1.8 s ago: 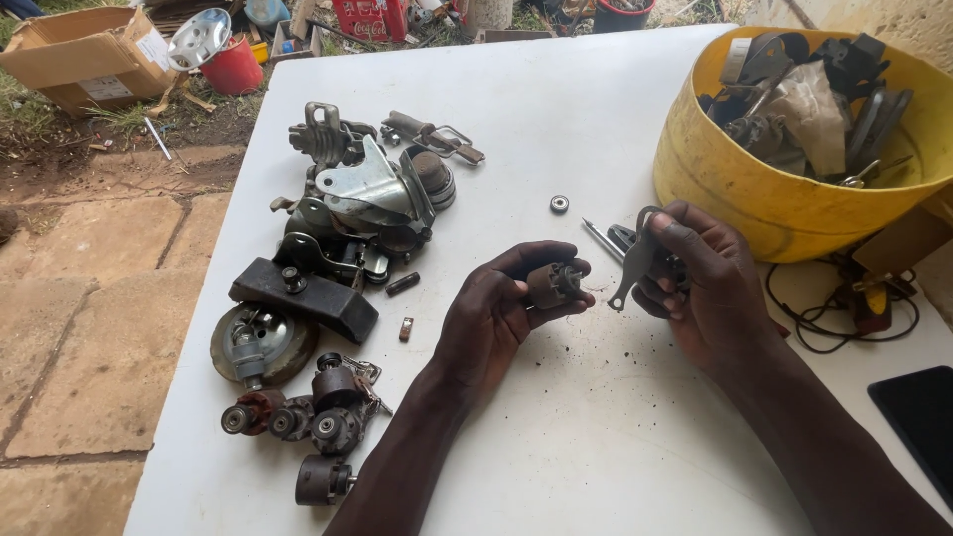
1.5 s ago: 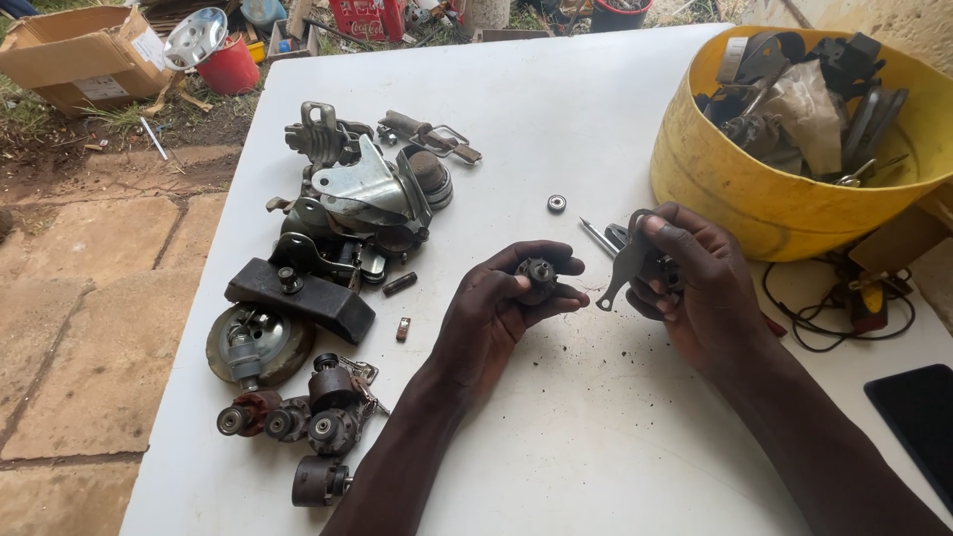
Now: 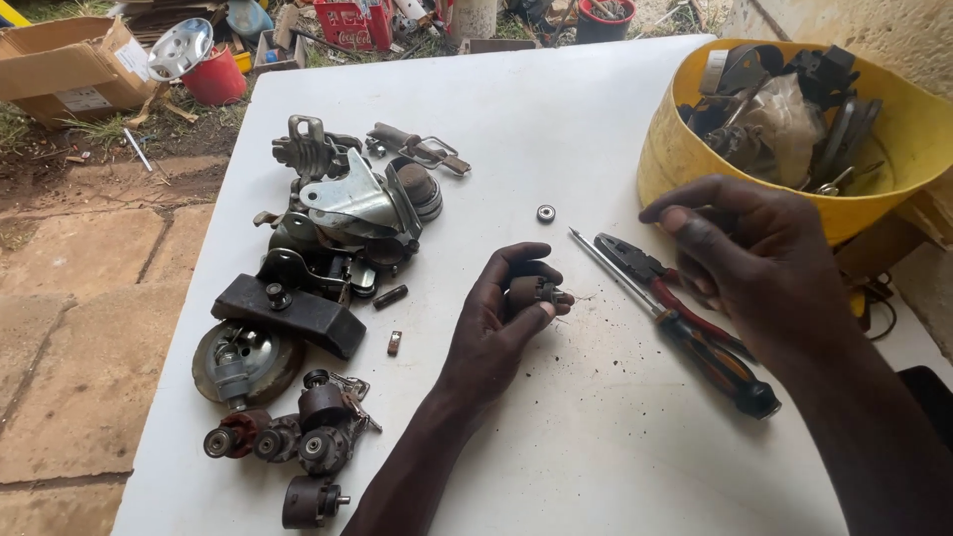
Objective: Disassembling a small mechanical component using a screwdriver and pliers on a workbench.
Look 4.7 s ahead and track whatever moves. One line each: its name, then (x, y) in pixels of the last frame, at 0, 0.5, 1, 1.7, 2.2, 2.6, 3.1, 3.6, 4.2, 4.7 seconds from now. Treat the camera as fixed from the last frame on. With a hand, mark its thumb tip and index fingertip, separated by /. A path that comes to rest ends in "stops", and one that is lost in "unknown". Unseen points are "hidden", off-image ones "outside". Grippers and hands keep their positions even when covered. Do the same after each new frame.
small dark cylindrical motor rotor: (533, 295) (544, 283) (550, 286) (557, 291) (556, 288) (552, 295) (553, 284) (561, 287) (550, 286) (536, 281)
left hand: (548, 306)/(550, 254) (552, 289)/(571, 254) (561, 303)/(574, 259) (559, 304)/(575, 257) (550, 287)/(572, 256) (544, 279)/(570, 257) (552, 278)/(575, 257) (581, 310)/(571, 265) (568, 297)/(559, 272) (550, 284)/(548, 264)
right hand: (682, 218)/(669, 230) (564, 300)/(556, 280) (594, 283)/(573, 269) (579, 282)/(567, 272) (574, 292)/(566, 278) (580, 287)/(571, 276) (570, 291)/(565, 272) (587, 289)/(569, 263) (655, 245)/(607, 244) (581, 300)/(588, 343)

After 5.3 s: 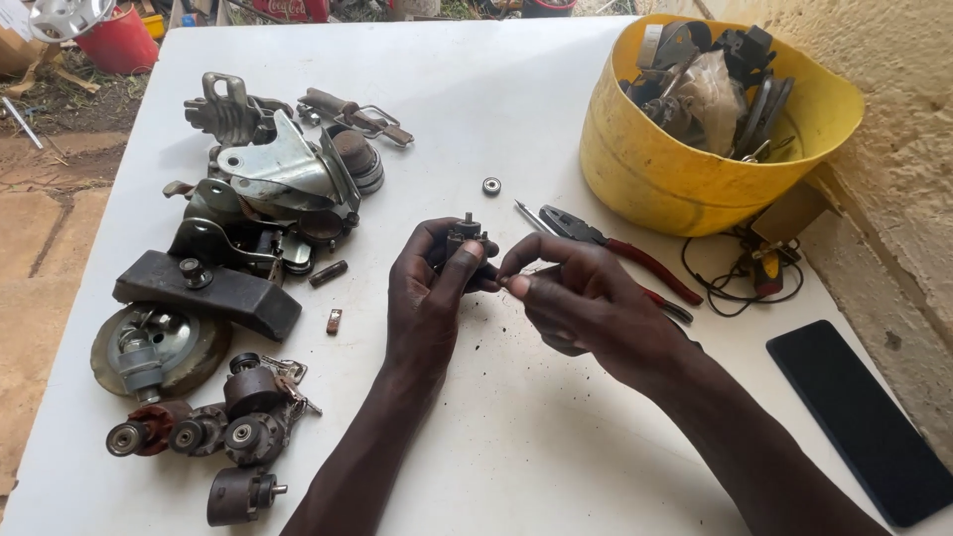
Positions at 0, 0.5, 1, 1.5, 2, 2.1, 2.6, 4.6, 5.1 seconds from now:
small dark cylindrical motor rotor: (466, 243) (492, 257) (495, 265) (472, 266) (479, 267) (482, 267) (491, 272) (676, 287) (690, 282)
screwdriver with black and orange handle: (535, 220) (535, 220) (615, 293) (593, 398) (591, 401) (591, 401) (587, 403) (714, 501) (742, 501)
left hand: (477, 245)/(478, 229) (507, 266)/(501, 250) (516, 276)/(520, 252) (457, 243)/(491, 250) (466, 245)/(495, 256) (471, 246)/(497, 261) (479, 246)/(506, 262) (672, 231)/(702, 305) (695, 248)/(716, 284)
right hand: (532, 277)/(505, 273) (750, 90)/(747, 119) (633, 346)/(642, 302) (618, 436)/(583, 414) (613, 440)/(583, 417) (614, 443)/(584, 419) (612, 435)/(575, 427) outside/(686, 504) outside/(719, 503)

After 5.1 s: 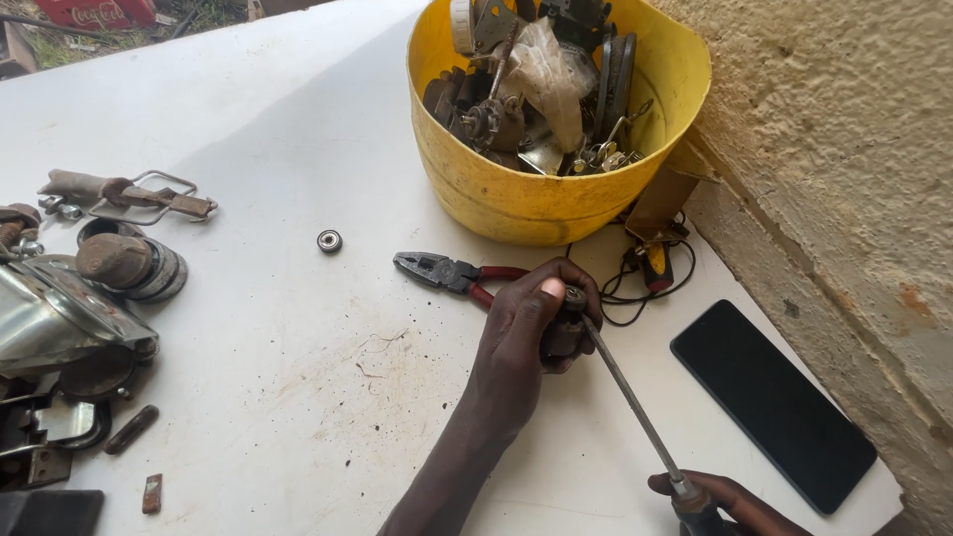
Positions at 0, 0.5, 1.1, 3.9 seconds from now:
small dark cylindrical motor rotor: (564, 323) (554, 317) (539, 320) (491, 290)
screwdriver with black and orange handle: (685, 491) (712, 488) (677, 420) hidden
left hand: (559, 284)/(595, 314) (543, 272)/(581, 307) (529, 302)/(568, 320) (472, 262)/(517, 280)
right hand: outside/(670, 477) outside/(694, 472) (698, 474)/(679, 413) unknown

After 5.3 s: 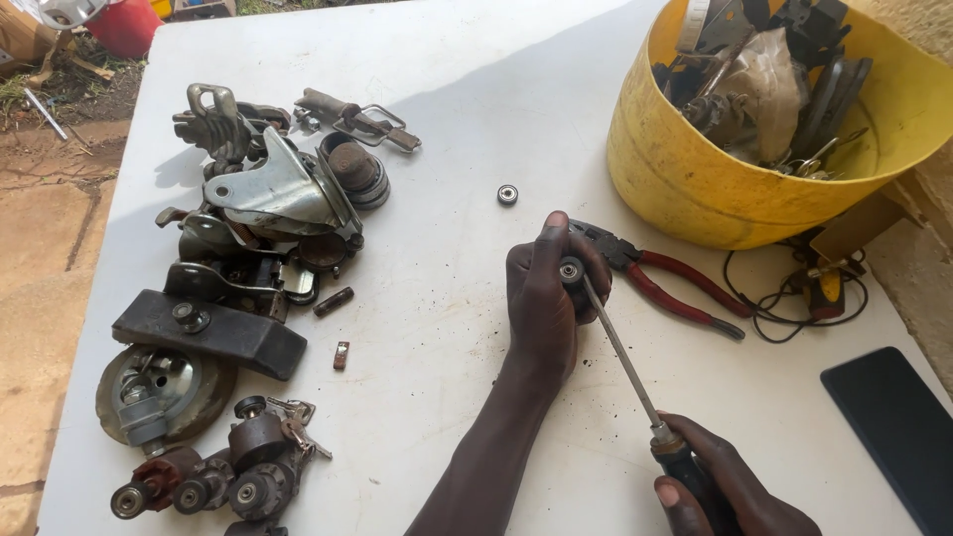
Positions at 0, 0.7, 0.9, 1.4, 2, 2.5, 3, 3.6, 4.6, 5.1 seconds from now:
small dark cylindrical motor rotor: (575, 283) (561, 275) (557, 273) (554, 263) (522, 232) (464, 220) (465, 216) (471, 212) (485, 225) (467, 219)
screwdriver with black and orange handle: (664, 436) (648, 422) (643, 425) (627, 414) (596, 372) (543, 325) (558, 339) (556, 334) (559, 330) (522, 333)
left hand: (560, 212)/(601, 287) (533, 203)/(590, 274) (528, 198)/(581, 277) (520, 200)/(581, 255) (488, 184)/(541, 217) (442, 165)/(483, 191) (444, 162)/(479, 169) (444, 164)/(491, 183) (464, 169)/(502, 220) (429, 168)/(490, 213)
right hand: (668, 475)/(660, 427) (651, 466)/(645, 408) (644, 466)/(638, 406) (632, 454)/(622, 398) (609, 404)/(581, 365) (532, 325)/(560, 366) (558, 345)/(579, 382) (544, 340)/(574, 382) (544, 326)/(571, 372) (513, 335)/(535, 385)

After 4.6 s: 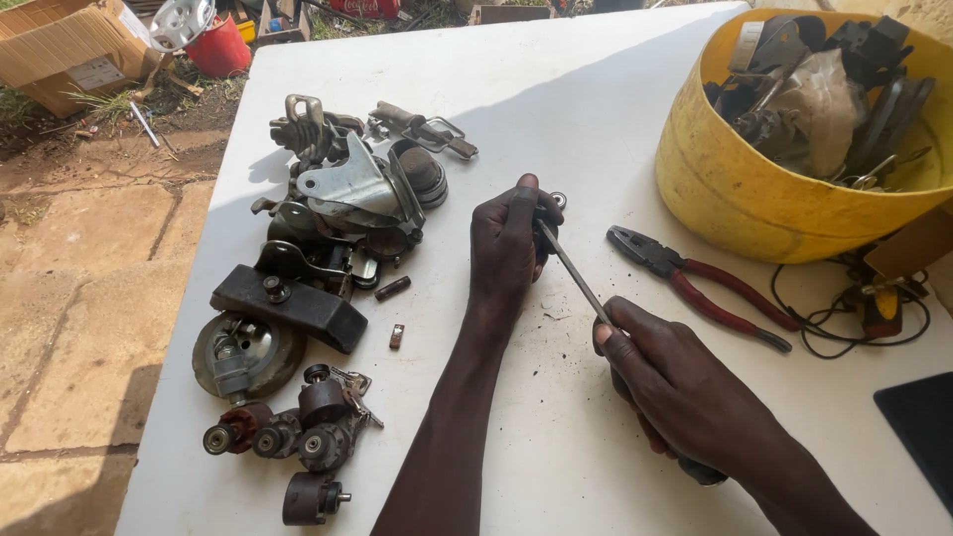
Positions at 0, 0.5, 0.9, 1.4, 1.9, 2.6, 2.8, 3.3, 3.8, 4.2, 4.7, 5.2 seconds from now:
small dark cylindrical motor rotor: (543, 228) (527, 222) (519, 214) (515, 217) (536, 231) (526, 231) (518, 229) (523, 224) (507, 222) (507, 218) (518, 217) (518, 216)
screwdriver with black and orange handle: (610, 329) (573, 328) (557, 326) (584, 333) (591, 325) (567, 327) (558, 329) (585, 337) (570, 343) (585, 339) stops
left hand: (529, 175)/(560, 224) (497, 173)/(550, 217) (487, 177)/(536, 210) (477, 168)/(536, 199) (515, 168)/(554, 216) (501, 168)/(540, 211) (487, 169)/(527, 212) (487, 163)/(536, 214) (471, 179)/(515, 211) (482, 199)/(528, 193) (505, 211)/(541, 200) (496, 203)/(540, 203)
right hand: (596, 324)/(620, 370) (566, 330)/(585, 379) (555, 332)/(568, 381) (586, 333)/(602, 381) (586, 327)/(606, 375) (565, 327)/(583, 374) (558, 324)/(573, 375) (574, 325)/(601, 374) (564, 328)/(583, 378) (579, 328)/(598, 377) (584, 334)/(600, 382) (587, 334)/(597, 385)

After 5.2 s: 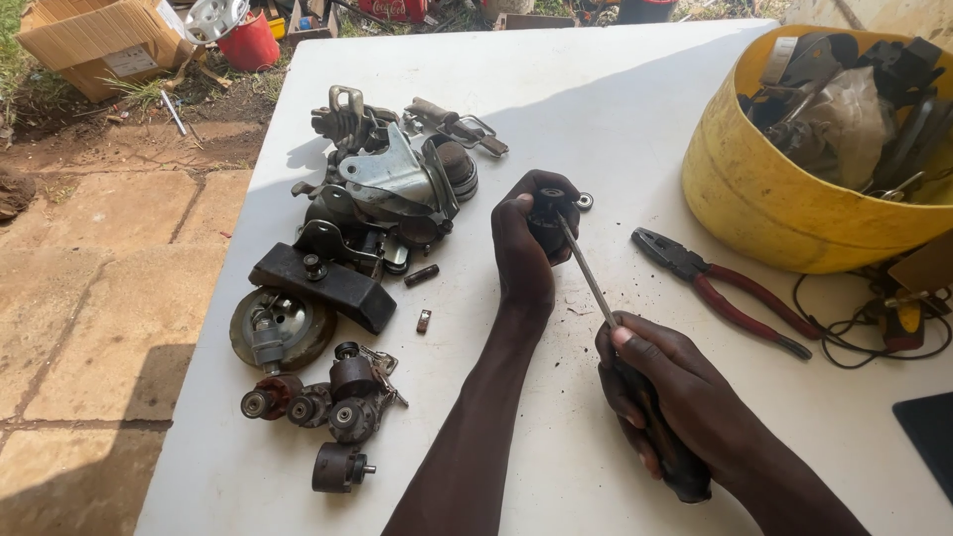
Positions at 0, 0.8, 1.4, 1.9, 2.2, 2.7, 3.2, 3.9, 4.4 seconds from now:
small dark cylindrical motor rotor: (549, 213) (549, 214) (543, 206) (574, 214) (552, 216) (538, 220) (561, 239) (593, 245) (582, 244)
screwdriver with black and orange handle: (615, 331) (609, 333) (613, 326) (618, 319) (684, 301) (697, 321) (752, 365) stops
left hand: (529, 199)/(572, 201) (523, 188)/(569, 194) (520, 186)/(561, 192) (567, 178)/(578, 199) (534, 173)/(553, 198) (516, 178)/(547, 195) (547, 198)/(573, 210) (576, 207)/(599, 230) (567, 208)/(592, 223)
right hand: (612, 328)/(620, 378) (603, 334)/(613, 384) (610, 331)/(617, 379) (616, 323)/(627, 373) (669, 306)/(688, 329) (672, 313)/(705, 293) (558, 275)/(552, 244) (582, 275)/(576, 254) (576, 281)/(573, 261)

